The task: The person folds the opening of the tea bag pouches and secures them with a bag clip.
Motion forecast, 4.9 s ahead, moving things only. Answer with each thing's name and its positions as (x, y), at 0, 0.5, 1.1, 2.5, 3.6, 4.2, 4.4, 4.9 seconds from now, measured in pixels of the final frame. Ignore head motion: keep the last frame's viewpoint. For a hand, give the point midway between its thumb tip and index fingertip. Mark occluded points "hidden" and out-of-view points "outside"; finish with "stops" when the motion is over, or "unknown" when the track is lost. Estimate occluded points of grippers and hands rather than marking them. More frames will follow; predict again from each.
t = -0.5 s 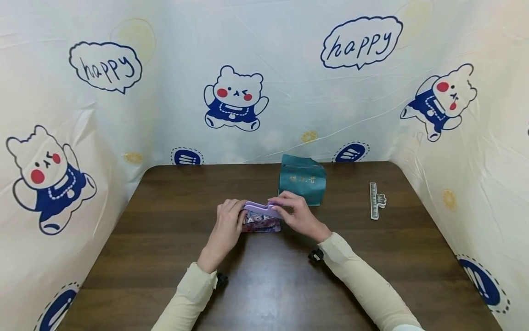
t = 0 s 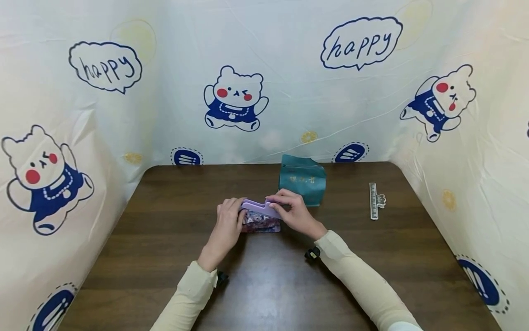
purple bag clip: (261, 208) (261, 208) (259, 205) (257, 204) (246, 184) stops
purple and pink printed tea pouch: (260, 221) (260, 221) (259, 220) (256, 219) (244, 199) (246, 194) stops
left hand: (239, 205) (239, 206) (238, 204) (237, 207) (227, 185) (230, 179) stops
right hand: (260, 203) (259, 204) (256, 203) (253, 204) (241, 187) (242, 182) stops

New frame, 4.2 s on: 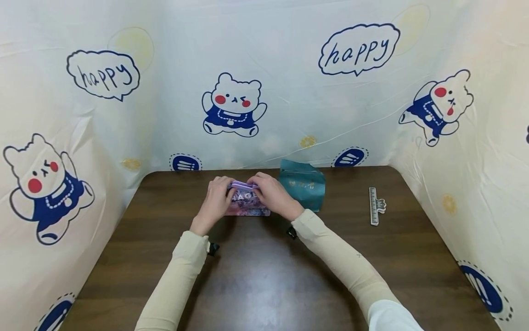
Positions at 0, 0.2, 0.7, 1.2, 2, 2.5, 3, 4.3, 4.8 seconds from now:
teal tea pouch: (303, 185) (303, 185) (303, 185) (303, 185) (298, 187) (303, 190) (305, 193) (293, 212) (294, 214)
left hand: (229, 186) (228, 186) (228, 187) (236, 186) (279, 163) (293, 168) (296, 172) (280, 193) (283, 196)
right hand: (241, 188) (240, 188) (241, 187) (244, 189) (290, 163) (300, 170) (304, 174) (294, 196) (302, 200)

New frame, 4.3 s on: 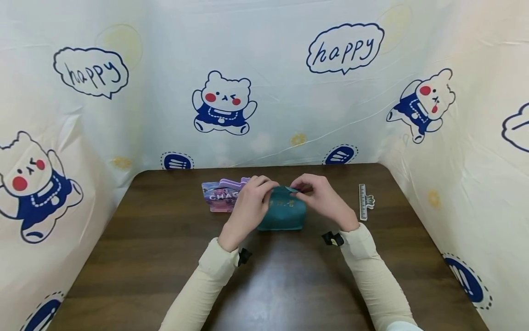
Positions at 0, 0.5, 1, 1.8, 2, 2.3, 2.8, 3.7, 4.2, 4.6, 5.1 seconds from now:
left hand: (269, 190) (272, 193) (271, 194) (286, 194) (287, 195) (288, 194) (286, 194) (286, 195) (282, 198) (271, 198) (272, 197)

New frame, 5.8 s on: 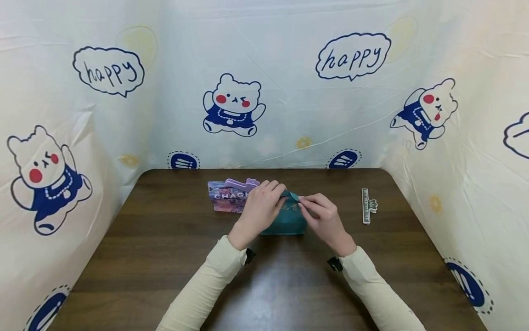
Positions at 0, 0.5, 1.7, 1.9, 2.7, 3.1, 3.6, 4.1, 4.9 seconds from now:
left hand: (279, 196) (281, 200) (287, 199) stops

